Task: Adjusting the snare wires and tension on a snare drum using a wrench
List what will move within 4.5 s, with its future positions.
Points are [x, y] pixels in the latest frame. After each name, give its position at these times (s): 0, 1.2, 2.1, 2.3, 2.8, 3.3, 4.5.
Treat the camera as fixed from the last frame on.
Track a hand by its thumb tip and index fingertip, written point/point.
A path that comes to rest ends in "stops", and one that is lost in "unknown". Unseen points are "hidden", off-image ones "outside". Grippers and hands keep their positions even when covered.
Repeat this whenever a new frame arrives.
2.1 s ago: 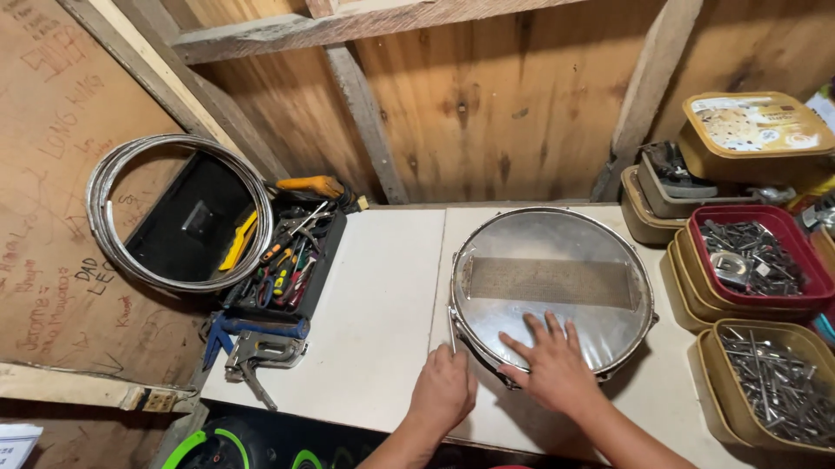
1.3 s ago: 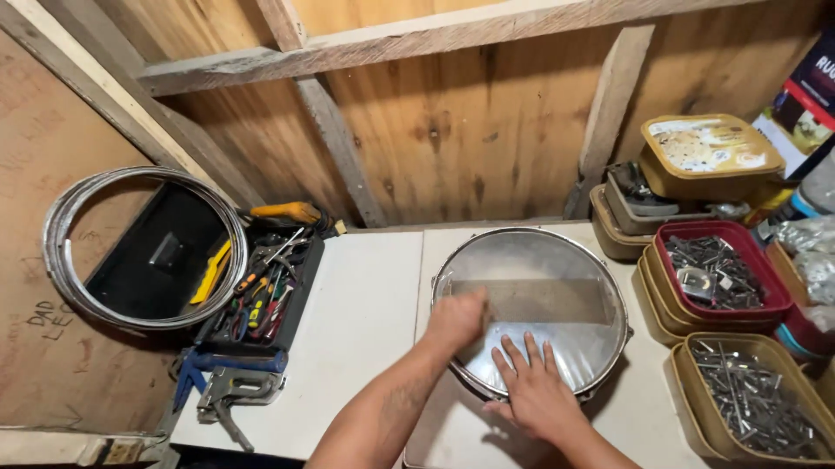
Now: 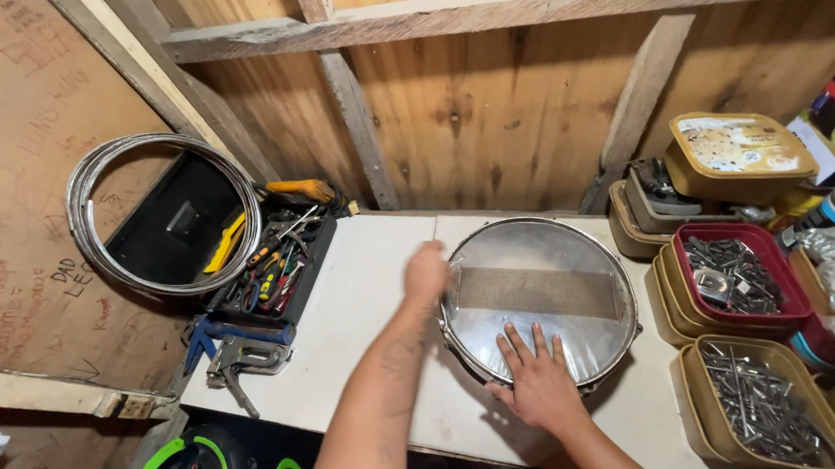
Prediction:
small silver wrench: [440, 302] [414, 316] [420, 338] [451, 333] [423, 319] [484, 315] [386, 335]
left hand: [438, 268]/[442, 245] [386, 307]/[387, 310] [413, 365]/[406, 356] [478, 357]/[463, 354] [399, 318]/[395, 322] [507, 312]/[488, 317] [409, 343]/[404, 357]

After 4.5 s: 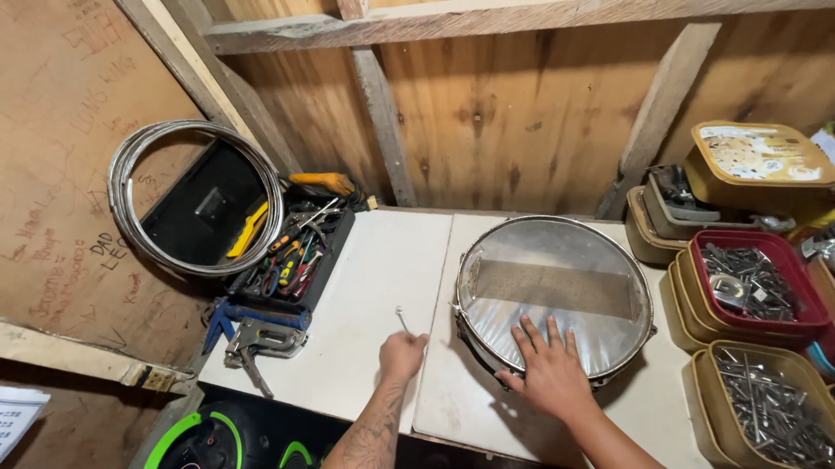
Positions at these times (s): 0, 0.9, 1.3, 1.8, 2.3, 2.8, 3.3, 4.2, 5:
left hand: [426, 334]/[420, 347] [465, 311]/[471, 312] [481, 314]/[478, 298] [470, 311]/[467, 332] [476, 301]/[464, 316] [464, 300]/[452, 308] [474, 307]/[468, 318] [484, 301]/[469, 326] [486, 302]/[468, 307]

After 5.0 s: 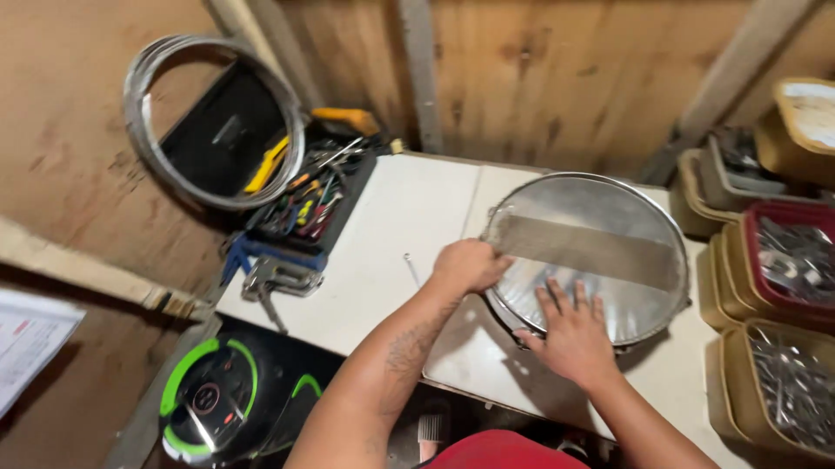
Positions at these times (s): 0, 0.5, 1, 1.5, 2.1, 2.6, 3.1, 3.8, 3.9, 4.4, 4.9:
metal drum key: hidden hidden [496, 267] [497, 265] [498, 262] [498, 268] hidden hidden hidden [483, 256] [446, 272]
left hand: [514, 257]/[492, 262] [518, 261]/[501, 263] [498, 268]/[482, 267] [512, 285]/[478, 294] [491, 269]/[505, 257] [478, 282]/[505, 266] [474, 264]/[475, 266] [512, 275]/[481, 277] [513, 289]/[477, 279] [491, 263]/[486, 256] [437, 293]/[430, 280]
right hand: [517, 331]/[541, 288] [521, 335]/[541, 290] [525, 335]/[543, 289] [518, 330]/[542, 287] [519, 332]/[544, 288] [520, 332]/[544, 288] [522, 334]/[545, 289] [524, 354]/[548, 304] [523, 359]/[548, 308] [483, 305]/[488, 291] [483, 292]/[489, 291]

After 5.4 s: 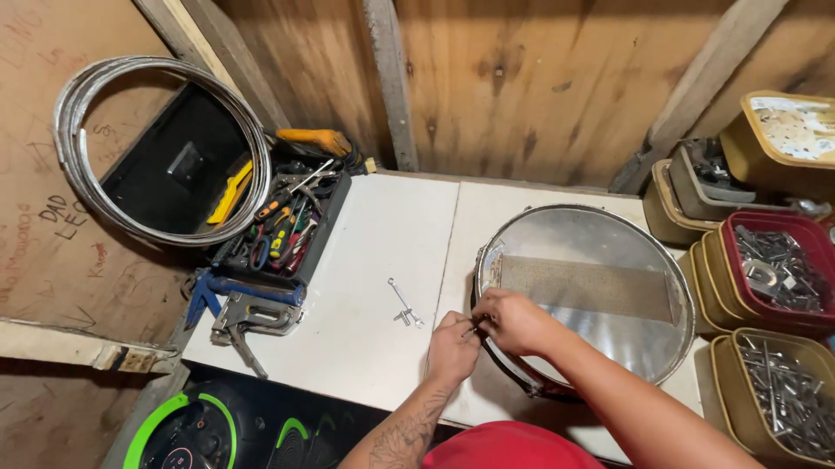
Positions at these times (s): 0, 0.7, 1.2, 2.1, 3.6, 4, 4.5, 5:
small silver wrench: [403, 300] [403, 300] [403, 300] [403, 300] [403, 300] [403, 300] [401, 316] [398, 332]
metal drum key: [404, 317] [404, 317] [404, 317] [404, 317] [475, 320] [494, 321] [490, 311] [490, 311]
left hand: [472, 333]/[479, 330] [474, 298]/[470, 296] [481, 330]/[483, 330] [523, 372]/[503, 352] [472, 324]/[473, 307] [475, 320]/[480, 325] [424, 291]/[425, 275] [387, 351]/[376, 332]
right hand: [478, 326]/[477, 321] [700, 329]/[712, 319] [710, 392]/[721, 380] [809, 378]/[814, 381] [531, 356]/[533, 327] [534, 352]/[534, 322] stops

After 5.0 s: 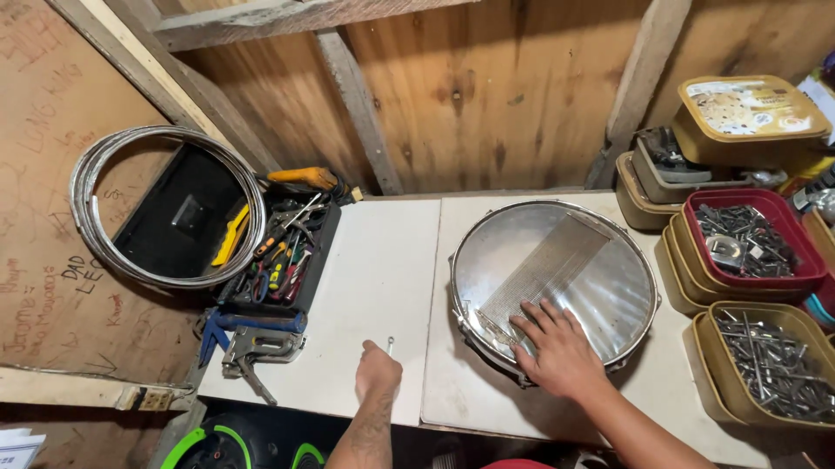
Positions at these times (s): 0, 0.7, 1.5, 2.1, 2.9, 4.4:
small silver wrench: [390, 348] [444, 319] [465, 337] [504, 274] [442, 322] [447, 286]
left hand: [383, 367]/[371, 351] [443, 336]/[439, 334] [479, 389]/[478, 380] [514, 274]/[495, 278] [428, 355]/[428, 355] [430, 247]/[433, 232]
right hand: [512, 345]/[512, 317] [513, 346]/[512, 318] [508, 352]/[512, 318] [514, 371]/[521, 308] [507, 364]/[521, 305] [508, 367]/[519, 307]

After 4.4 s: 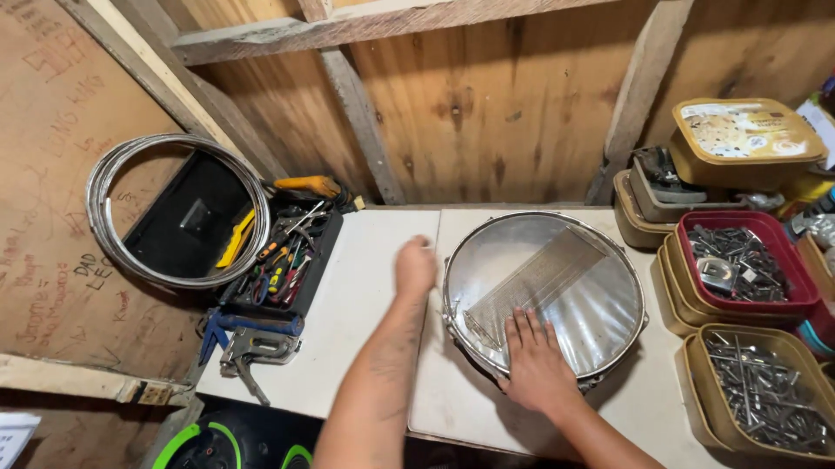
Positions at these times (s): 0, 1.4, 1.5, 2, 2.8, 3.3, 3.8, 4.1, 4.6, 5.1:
small silver wrench: [438, 294] [460, 322] [454, 324] [429, 332] [428, 327] [464, 331] [406, 335] [412, 304] hidden hidden
metal drum key: [447, 318] [448, 315] [448, 315] [448, 317] [448, 313] [448, 321] [455, 301] [451, 304] [435, 310] [451, 298]
left hand: [425, 256]/[429, 242] [495, 340]/[487, 344] [487, 312]/[490, 313] [427, 353]/[422, 338] [408, 341]/[413, 345] [475, 321]/[487, 336] [412, 352]/[401, 362] [448, 312]/[451, 297] [442, 317]/[441, 305] [453, 307]/[450, 299]
right hand: [496, 378]/[509, 319] [494, 373]/[509, 316] [496, 378]/[509, 316] [494, 378]/[508, 319] [483, 377]/[506, 318] [493, 379]/[511, 319] [471, 318]/[471, 298] [464, 311]/[464, 299] [484, 321]/[476, 313] [515, 333]/[517, 324]

